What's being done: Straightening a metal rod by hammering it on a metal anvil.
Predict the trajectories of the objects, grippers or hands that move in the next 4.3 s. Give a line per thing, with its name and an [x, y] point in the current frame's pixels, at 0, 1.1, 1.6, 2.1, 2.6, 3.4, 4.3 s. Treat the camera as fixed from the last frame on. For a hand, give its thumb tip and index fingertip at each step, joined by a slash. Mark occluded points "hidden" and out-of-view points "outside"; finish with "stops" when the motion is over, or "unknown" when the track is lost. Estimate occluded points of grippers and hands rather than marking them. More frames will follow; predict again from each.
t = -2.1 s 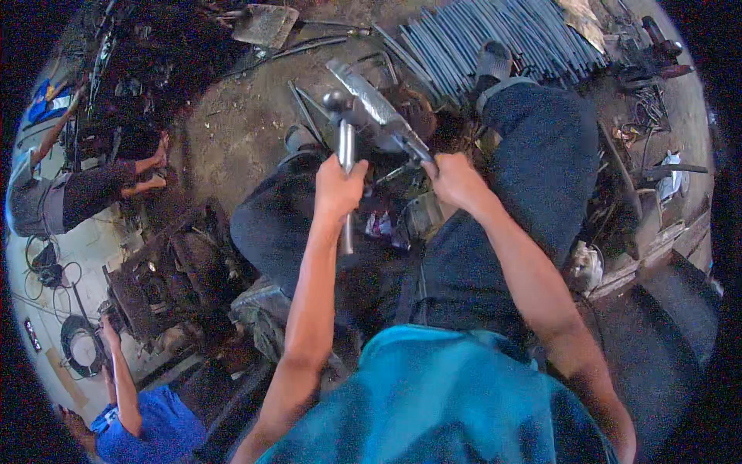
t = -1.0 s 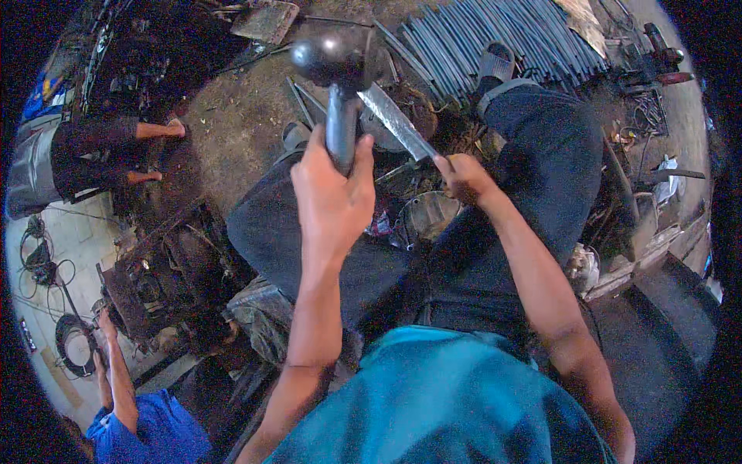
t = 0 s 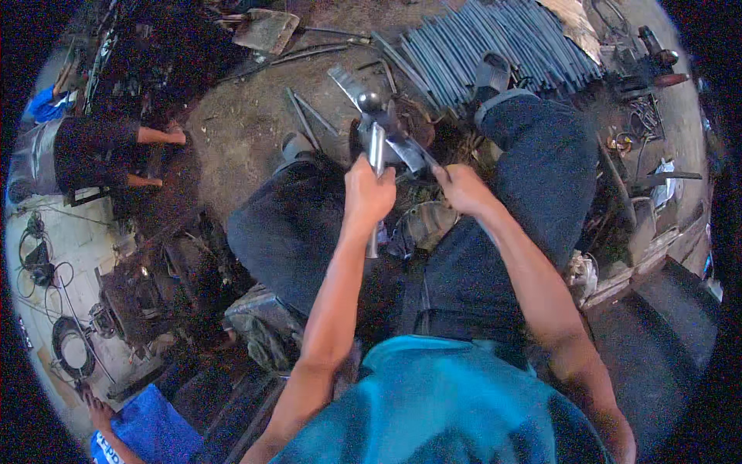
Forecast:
ball-peen hammer with steel handle: [376, 145] [290, 117] [336, 118] [384, 135] [292, 118] [369, 159] [389, 147]
left hand: [388, 156]/[374, 156] [340, 142]/[325, 145] [356, 148]/[347, 145] [391, 167]/[383, 165] [340, 151]/[329, 141] [378, 171]/[379, 178] [409, 152]/[408, 146]
right hand: [435, 167]/[444, 182] [427, 162]/[441, 179] [429, 167]/[439, 178] [426, 163]/[438, 178] [421, 161]/[435, 178] [422, 159]/[438, 176] [448, 165]/[451, 193]

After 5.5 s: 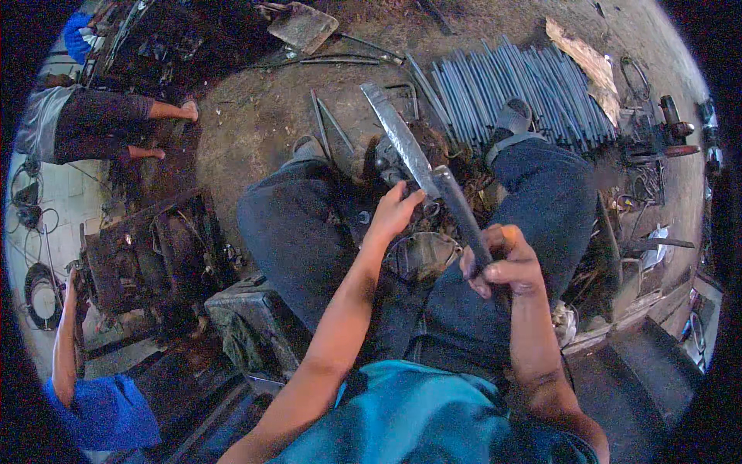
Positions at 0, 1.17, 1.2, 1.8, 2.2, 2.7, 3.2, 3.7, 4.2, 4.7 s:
ball-peen hammer with steel handle: [403, 176] [399, 179] [399, 180] [399, 178] [399, 177] [401, 181] [403, 186] [391, 186] [396, 190] [398, 190]
dark round metal rod: [472, 234] [456, 224] [456, 224] [464, 214] [517, 187] [473, 198] [516, 176] [508, 208] [513, 209] [516, 211]
left hand: [421, 195]/[407, 188] [417, 194]/[405, 185] [417, 194]/[404, 185] [420, 190]/[401, 183] [417, 190]/[400, 184] [423, 202]/[420, 191] [422, 201]/[439, 207] [394, 184]/[397, 189] [400, 186]/[406, 191] [402, 185]/[407, 193]
right hand: [489, 277]/[471, 257] [457, 260]/[474, 237] [456, 261]/[474, 236] [475, 241]/[473, 231] [486, 211]/[498, 187] [453, 213]/[471, 196] [511, 181]/[515, 164] [567, 152]/[556, 156] [561, 153]/[554, 156] [557, 153]/[553, 153]

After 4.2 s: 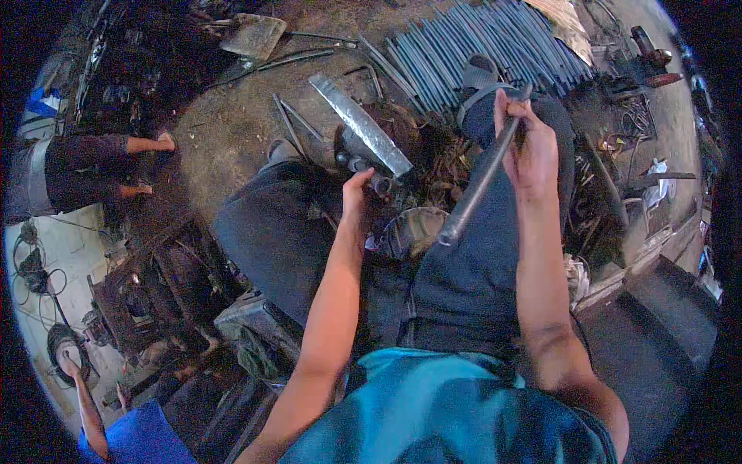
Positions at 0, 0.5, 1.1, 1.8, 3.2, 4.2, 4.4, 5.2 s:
ball-peen hammer with steel handle: [365, 173] [367, 173] [357, 159] [342, 147] [327, 142] [333, 139] [333, 139] hidden
dark round metal rod: [486, 168] [490, 169] [473, 175] [469, 169] [462, 168] [449, 151] [432, 149] [346, 68]
left hand: [370, 168]/[378, 172] [371, 167]/[379, 174] [363, 157]/[369, 166] [328, 143]/[346, 145] [331, 146]/[337, 151] [360, 172]/[362, 160] [355, 206]/[364, 209] [294, 209]/[333, 221]
right hand: [525, 98]/[518, 102] [521, 99]/[517, 100] [508, 98]/[501, 105] [504, 98]/[494, 101] [496, 102]/[489, 106] [492, 98]/[483, 102] [487, 99]/[479, 103] unknown

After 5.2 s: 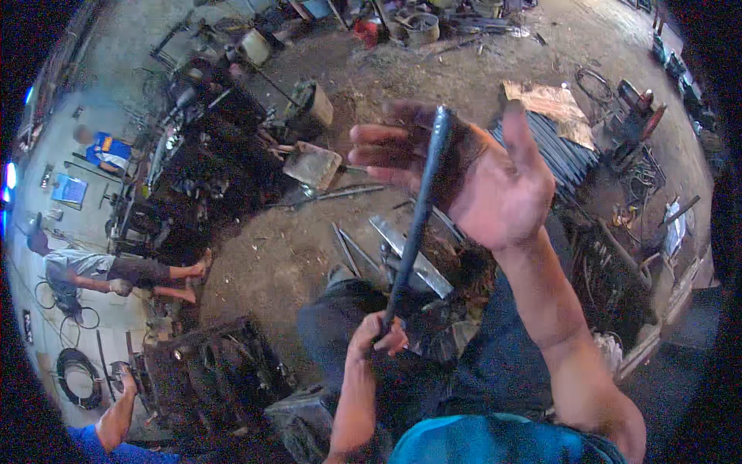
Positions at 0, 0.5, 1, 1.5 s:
dark round metal rod: [414, 238] [450, 263] [454, 269] [457, 279]
left hand: [369, 318]/[395, 329] [409, 332]/[423, 335] [385, 338]/[405, 353] [397, 345]/[401, 371]
right hand: [524, 97]/[390, 109] [548, 74]/[410, 62] [578, 94]/[438, 74] [592, 96]/[445, 69]

